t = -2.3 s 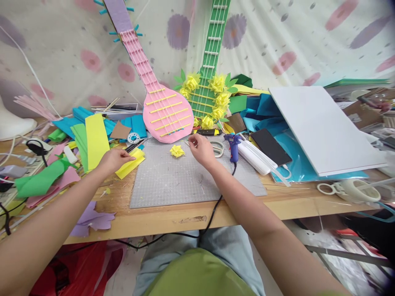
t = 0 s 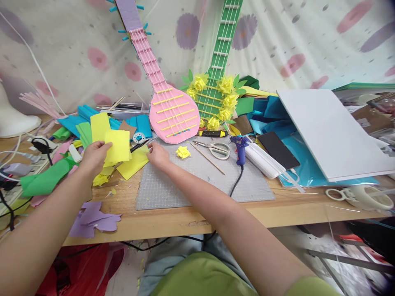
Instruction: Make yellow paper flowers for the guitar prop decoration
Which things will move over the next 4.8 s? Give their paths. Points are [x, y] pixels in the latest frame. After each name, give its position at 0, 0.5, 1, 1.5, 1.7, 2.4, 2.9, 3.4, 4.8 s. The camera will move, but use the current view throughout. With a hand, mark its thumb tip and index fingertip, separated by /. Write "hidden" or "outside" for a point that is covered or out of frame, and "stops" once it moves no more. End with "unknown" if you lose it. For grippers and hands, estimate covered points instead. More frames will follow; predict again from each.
stack of yellow paper pieces: [117, 146] [142, 145] [176, 150] [182, 154] [189, 149] [186, 152] [176, 153] [173, 152] [171, 144]
thin yellow paper strip: [142, 149] [193, 167] [198, 173] stops
left hand: [114, 144]/[112, 145] [137, 143]/[141, 141] [173, 146]/[169, 147] [171, 147]/[168, 150] [167, 146]/[165, 150] [166, 146]/[164, 149] [166, 144]/[170, 146] [157, 146]/[159, 145] [142, 144]/[147, 152]
right hand: [150, 155]/[148, 149] [203, 162]/[199, 152] [189, 147]/[192, 144] [189, 151]/[191, 148] [194, 148]/[195, 144] [192, 148]/[193, 145] [181, 148]/[181, 145] [181, 146]/[181, 144] [178, 140]/[177, 137]

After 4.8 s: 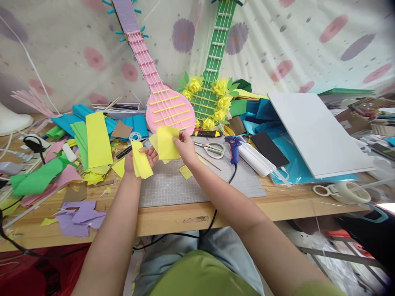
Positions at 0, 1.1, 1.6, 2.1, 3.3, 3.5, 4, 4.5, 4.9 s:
stack of yellow paper pieces: [167, 143] [168, 151] [166, 151] [162, 151] [185, 141] [184, 147] [187, 153] [184, 154] [182, 153]
small stack of yellow paper pieces: [141, 161] [155, 172] [158, 174] [157, 175] [155, 155] [156, 155] [160, 151] stops
left hand: [139, 143]/[143, 151] [158, 142]/[161, 143] [165, 151]/[162, 146] [159, 152]/[158, 146] [152, 154]/[149, 147] [152, 155]/[146, 146] [195, 155]/[189, 142] [177, 141]/[185, 145] [174, 150]/[176, 146]
right hand: [174, 139]/[173, 137] [175, 146]/[172, 145] [172, 151]/[175, 139] [173, 153]/[170, 141] [190, 142]/[192, 136] [188, 147]/[189, 142] [186, 151]/[185, 146] [190, 147]/[188, 145] [193, 149]/[191, 146]

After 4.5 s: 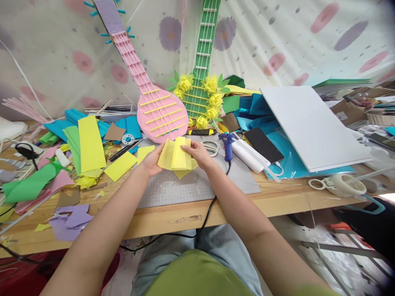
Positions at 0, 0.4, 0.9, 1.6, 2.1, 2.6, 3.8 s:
stack of yellow paper pieces: [175, 155] [174, 153] [173, 153] [175, 154] [162, 150] [172, 163] [151, 150]
creased yellow paper sheet: hidden hidden hidden hidden [192, 161] [204, 191] [204, 191]
white-handled scissors: [209, 147] [209, 147] [209, 147] [209, 147] [209, 147] [209, 147] [198, 147]
left hand: [167, 141]/[177, 145] [165, 150]/[168, 146] [161, 149]/[166, 146] [164, 147]/[169, 144] [156, 147]/[157, 143] [170, 154]/[173, 151] [150, 149]/[151, 147]
right hand: [181, 147]/[180, 145] [185, 149]/[183, 146] [186, 150]/[185, 146] [184, 149]/[183, 146] [195, 154]/[192, 150] [185, 148]/[186, 145] [205, 146]/[202, 143]

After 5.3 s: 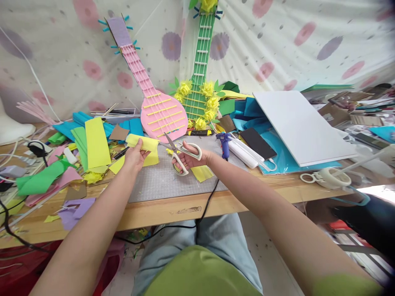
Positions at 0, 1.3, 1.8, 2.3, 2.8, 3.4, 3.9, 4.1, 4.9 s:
stack of yellow paper pieces: [143, 145] [152, 143] [152, 143] [152, 144] [152, 144] [155, 145] [158, 146] [155, 145] [154, 146]
white-handled scissors: [179, 151] [180, 150] [181, 150] [182, 150] [182, 150] [184, 152] [183, 149] [188, 150] [186, 152]
left hand: [141, 138]/[143, 139] [156, 144]/[153, 140] [156, 144]/[153, 140] [157, 145]/[153, 140] [155, 146]/[153, 141] [159, 147]/[157, 143] [163, 147]/[160, 144] [158, 146]/[156, 143] [158, 146]/[155, 143]
right hand: [182, 140]/[175, 162] [185, 140]/[175, 162] [186, 141]/[177, 161] [187, 141]/[179, 161] [187, 143]/[183, 160] [189, 142]/[182, 164] [190, 138]/[181, 159] [195, 138]/[186, 159] [192, 141]/[186, 164]

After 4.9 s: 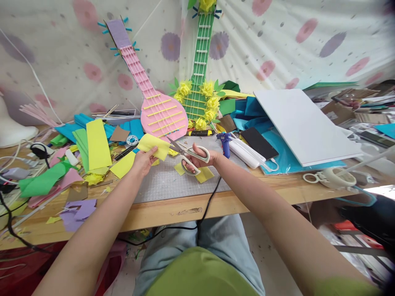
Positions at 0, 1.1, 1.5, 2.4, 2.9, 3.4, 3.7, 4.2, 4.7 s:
stack of yellow paper pieces: [154, 146] [162, 147] [160, 148] [165, 151] [150, 145] [149, 151] [149, 152] stops
white-handled scissors: [186, 153] [182, 147] [181, 150] [181, 148] [189, 140] [199, 145] [198, 144] [212, 150] [212, 150]
left hand: [158, 147]/[155, 144] [162, 144]/[160, 143] [161, 146]/[160, 145] [167, 149]/[167, 147] [151, 144]/[150, 141] [151, 153]/[147, 149] [150, 155]/[145, 148] [160, 145]/[158, 140] [195, 166]/[192, 158]
right hand: [192, 141]/[186, 165] [185, 136]/[178, 157] [186, 139]/[180, 159] [184, 137]/[182, 158] [191, 133]/[188, 147] [198, 146]/[202, 145] [199, 147]/[203, 145] [201, 148]/[204, 144] [201, 148]/[201, 144]

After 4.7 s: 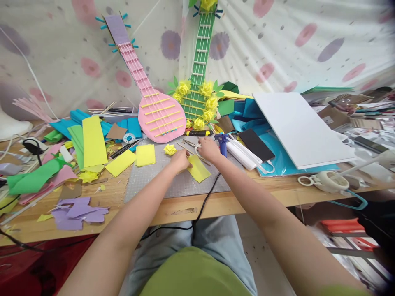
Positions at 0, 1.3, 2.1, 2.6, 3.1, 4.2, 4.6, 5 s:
creased yellow paper sheet: [199, 169] [180, 153] [170, 151] [153, 153] [139, 155] [136, 152] [138, 135] [154, 133]
left hand: [192, 166]/[189, 158] [178, 149]/[173, 148] [160, 144]/[161, 148] unknown
right hand: [198, 148]/[198, 144] [193, 142]/[193, 144] [184, 138]/[184, 140] [181, 137]/[184, 140] [189, 140]/[191, 142] [199, 148]/[199, 145] [198, 149]/[200, 146] [198, 150]/[204, 146]

